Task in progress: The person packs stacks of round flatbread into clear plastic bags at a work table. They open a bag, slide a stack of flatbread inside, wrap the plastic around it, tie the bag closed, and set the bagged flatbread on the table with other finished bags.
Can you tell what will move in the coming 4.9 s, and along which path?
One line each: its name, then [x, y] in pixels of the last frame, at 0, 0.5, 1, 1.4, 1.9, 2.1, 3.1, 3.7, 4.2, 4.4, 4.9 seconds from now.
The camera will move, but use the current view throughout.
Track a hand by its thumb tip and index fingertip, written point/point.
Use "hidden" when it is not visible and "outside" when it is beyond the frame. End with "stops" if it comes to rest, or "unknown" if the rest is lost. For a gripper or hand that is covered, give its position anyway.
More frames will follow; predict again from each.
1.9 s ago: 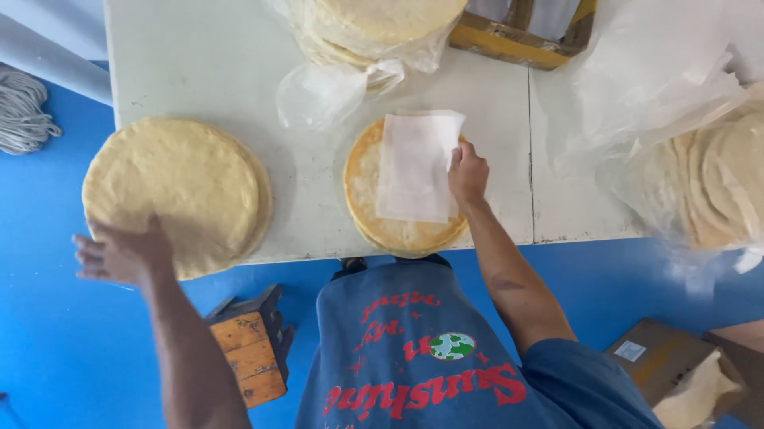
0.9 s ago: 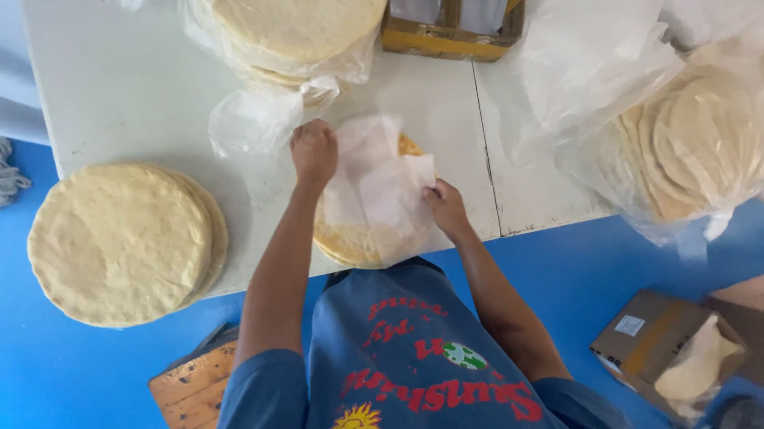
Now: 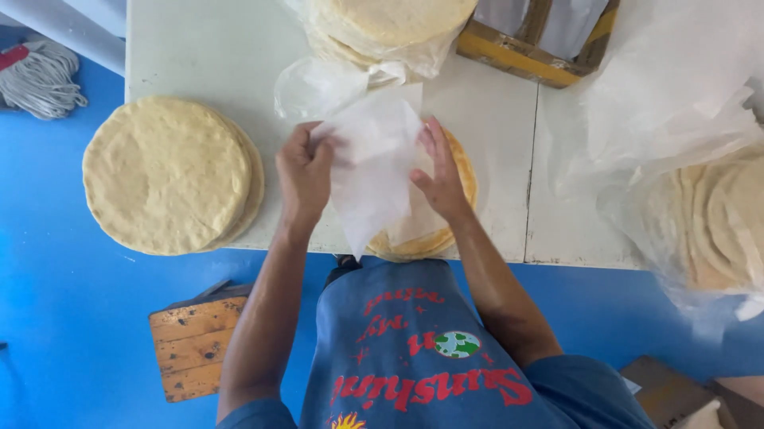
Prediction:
stack of round flatbreads: [424, 197] [424, 197] [424, 197] [424, 197] [424, 197] [424, 197] [424, 197] [424, 197] [426, 189] [426, 185] [453, 186]
round flatbread: [167, 175] [185, 160] [236, 131] [437, 179] [427, 179] [427, 179] [427, 179] hidden hidden hidden hidden
round flatbread: hidden hidden [248, 179] [248, 179] [248, 179] [213, 148] [587, 28] [463, 158] [442, 176] [448, 170] [441, 179]
white paper sheets: [372, 161] [409, 194] [434, 179] [578, 199] [453, 170] [440, 169] [444, 175] [552, 246] [504, 220] [472, 214] [448, 174]
left hand: [327, 140]/[331, 127] [167, 179]/[93, 173] [195, 145]/[177, 139] [456, 242]/[460, 216] [205, 166]/[154, 160] [167, 191]/[114, 201] [321, 75]/[306, 62] [461, 202]/[457, 168] [419, 123]/[421, 105] [418, 122]/[422, 110] [414, 136]/[396, 121]
right hand: [410, 164]/[424, 124] [431, 194]/[433, 174] [460, 186]/[458, 178] [600, 210]/[587, 188] [471, 159]/[463, 149] [458, 160]/[463, 154] [479, 176]/[478, 171] [609, 235]/[591, 214] [502, 203]/[496, 201] [502, 201]/[493, 191] [480, 167]/[488, 157]

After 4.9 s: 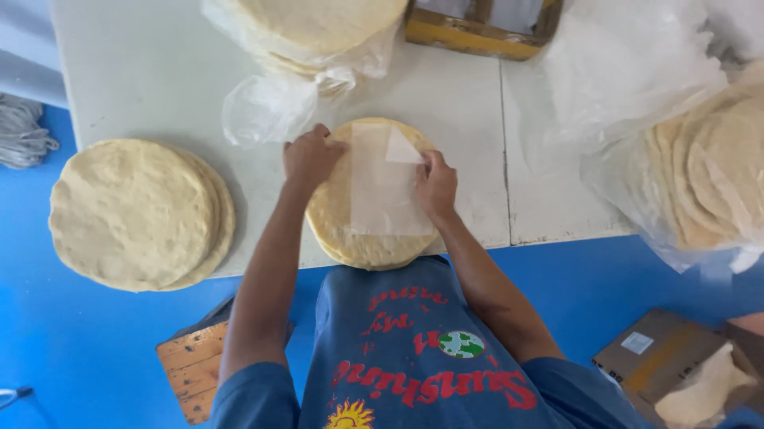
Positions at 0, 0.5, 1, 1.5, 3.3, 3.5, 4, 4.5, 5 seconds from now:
stack of round flatbreads: [376, 197] [376, 197] [376, 197] [376, 197] [376, 197] [376, 197] [376, 197] [376, 197] [407, 173]
round flatbread: [131, 214] [149, 215] [131, 186] [410, 172] [417, 181] [417, 181] [417, 181] hidden hidden
round flatbread: hidden hidden [172, 208] [172, 208] [172, 208] [183, 188] [155, 161] [391, 168] [417, 163]
white paper sheets: [390, 180] [390, 176] [397, 164] hidden hidden hidden hidden hidden hidden
white paper sheet: hidden hidden hidden hidden outside [500, 30] [445, 166] hidden hidden
left hand: [346, 151]/[327, 139] [133, 248]/[99, 273] [108, 203]/[77, 204] [393, 202]/[376, 166] unknown
right hand: [420, 167]/[427, 154] [371, 186]/[383, 148] [369, 192]/[396, 139] [467, 187]/[477, 165] outside [480, 96]/[478, 68] [412, 188]/[422, 151] [491, 171]/[479, 150] [483, 136]/[494, 123]

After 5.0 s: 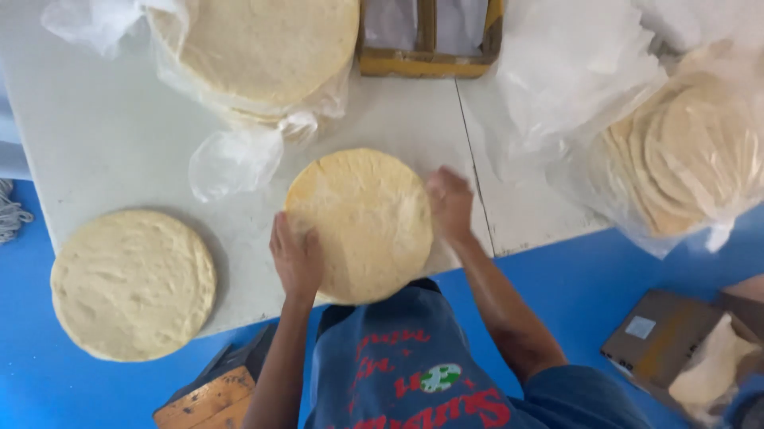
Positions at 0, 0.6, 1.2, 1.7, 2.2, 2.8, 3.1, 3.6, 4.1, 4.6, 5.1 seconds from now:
stack of round flatbreads: [358, 226] [378, 227] [378, 227] [378, 227] [378, 227] [367, 229] [380, 224] stops
round flatbread: [358, 225] [379, 225] [379, 225] [379, 225] [379, 225] hidden hidden hidden hidden hidden hidden
round flatbread: [132, 285] [132, 285] [153, 278] [157, 277] [190, 249] [369, 224] [381, 221] stops
round flatbread: hidden hidden hidden hidden [146, 285] [146, 285] [146, 285] [146, 285] [146, 285] [153, 272] [253, 251]
white paper sheet: hidden [485, 25] [416, 178] [396, 207] [384, 225] hidden hidden hidden hidden hidden hidden
white paper sheet: hidden hidden hidden hidden hidden hidden hidden [469, 10] [437, 101] [385, 221] [387, 250]
left hand: [313, 234]/[280, 214] [235, 284]/[200, 285] [144, 299]/[90, 326] [103, 318]/[84, 320] [200, 304]/[187, 305] [309, 215]/[283, 197] [318, 220]/[292, 200] [402, 253]/[366, 219] [151, 324]/[99, 350] [126, 310]/[115, 317] [320, 324]/[309, 295]
right hand: [432, 180]/[442, 166] [461, 49]/[457, 52] [415, 201]/[416, 195] [372, 256]/[389, 209] [370, 250]/[381, 213] [437, 217]/[461, 197] [483, 123]/[494, 106] [441, 47]/[440, 42] [446, 121]/[444, 110] [368, 235]/[376, 196] [408, 262]/[405, 204]

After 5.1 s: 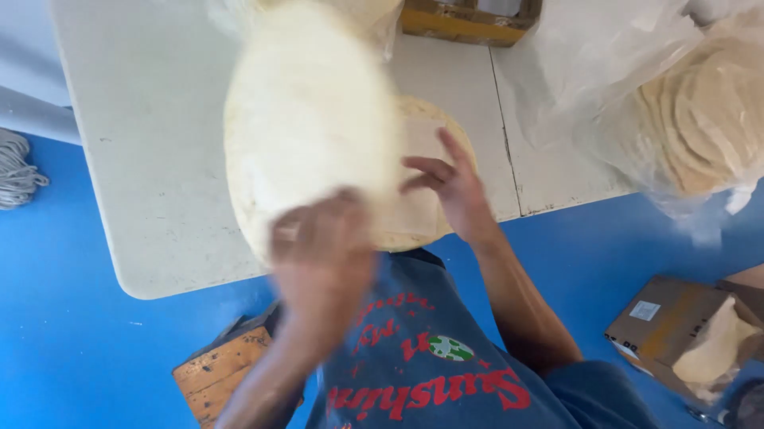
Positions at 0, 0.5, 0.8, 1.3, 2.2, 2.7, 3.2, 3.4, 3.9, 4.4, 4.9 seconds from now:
stack of round flatbreads: [418, 176] [377, 182] [380, 183] [395, 189] [390, 198] [380, 201] [379, 203] [374, 205] [375, 206] [373, 211] [373, 213]
round flatbread: [313, 137] [379, 177] [377, 183] [403, 188] [393, 197] [390, 198] [390, 201] [387, 204] stops
left hand: [360, 237]/[353, 203] [319, 181]/[285, 167] [319, 190]/[296, 173] [352, 205]/[330, 188] [341, 209]/[346, 196] [326, 209]/[330, 199] [336, 206]/[346, 201] [338, 209]/[350, 204] [325, 196]/[330, 187] [335, 190]/[342, 181] [333, 182]/[343, 179]
right hand: [441, 187]/[436, 135] [438, 171]/[464, 144] [437, 172]/[456, 146] [451, 163]/[468, 138] [345, 181]/[357, 166] [348, 181]/[356, 175] [347, 182]/[357, 173] [344, 188]/[353, 171] [335, 195]/[350, 178] [340, 195]/[351, 180] [343, 195]/[354, 180]

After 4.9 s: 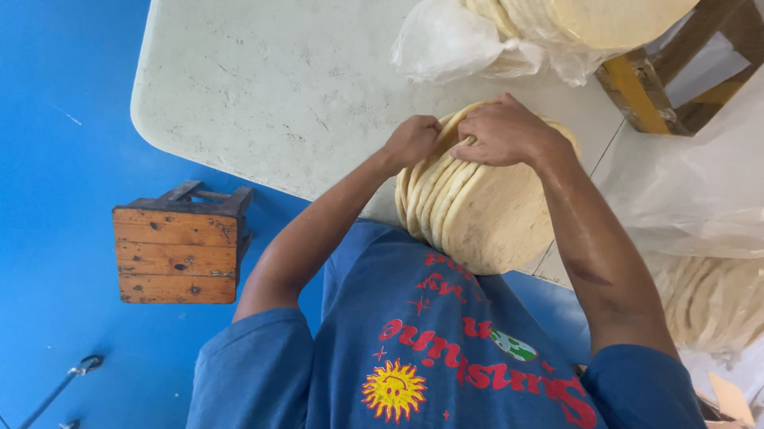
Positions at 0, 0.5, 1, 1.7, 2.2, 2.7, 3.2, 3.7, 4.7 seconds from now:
stack of round flatbreads: [482, 193] [516, 202] [529, 204] [548, 205] stops
round flatbread: [507, 200] [528, 206] [534, 206] [555, 205] stops
clear plastic bag: hidden hidden hidden [711, 207] [696, 225] [595, 264] [511, 226] [574, 234] [567, 102]
left hand: [435, 130]/[441, 133] [460, 138]/[444, 128] [461, 137]/[465, 139] [542, 236]/[565, 196] [544, 241]/[571, 200] [539, 246]/[536, 239] [456, 138]/[458, 126] [493, 173]/[497, 161] [470, 59]/[461, 1]
right hand: [457, 155]/[470, 146] [602, 204]/[581, 193] [562, 224]/[545, 208] [681, 241]/[674, 235] [645, 267]/[665, 271] [599, 299]/[634, 285] [576, 255]/[588, 243] [658, 267]/[664, 258] [665, 136]/[663, 126]

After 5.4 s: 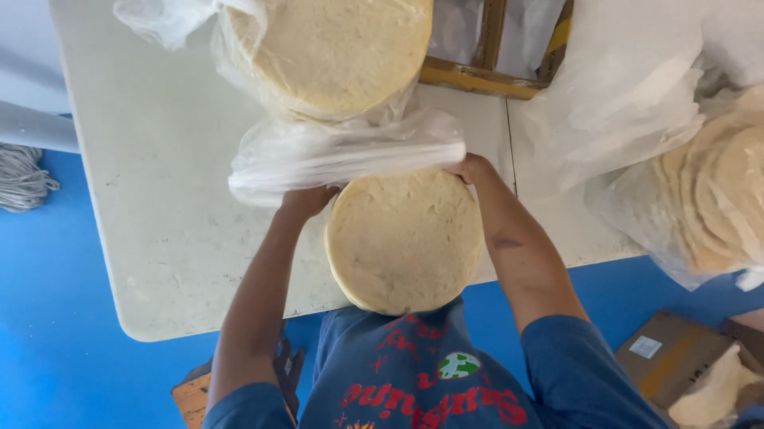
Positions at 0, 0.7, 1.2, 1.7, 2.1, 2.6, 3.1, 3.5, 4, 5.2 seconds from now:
stack of round flatbreads: [403, 238] [393, 248] [388, 255] [389, 250] [391, 240] [391, 240] [391, 240] [401, 240] [424, 177] [398, 221]
round flatbread: [405, 238] [393, 249] [389, 259] [390, 253] [392, 239] [392, 239] [392, 239] [401, 239] [425, 175] [398, 220]
clear plastic bag: [346, 155] [354, 152] [355, 144] [364, 172] [379, 161] [395, 183] [395, 245] [398, 249] [415, 190] [385, 231]
left hand: [335, 186]/[327, 171] [350, 158]/[347, 142] [372, 165]/[370, 179] [377, 176]/[379, 195] [345, 162]/[352, 150] [305, 181]/[299, 170] [307, 295]/[309, 292] [318, 331]/[316, 313] [339, 281]/[342, 266] [357, 267]/[362, 261]
right hand: [426, 157]/[424, 161] [399, 150]/[385, 151] [390, 181]/[378, 168] [430, 184]/[424, 201] [460, 206]/[463, 197] [475, 206]/[473, 193] [480, 300]/[479, 295] [459, 331]/[463, 316] [496, 273]/[496, 256] [417, 296]/[412, 284]

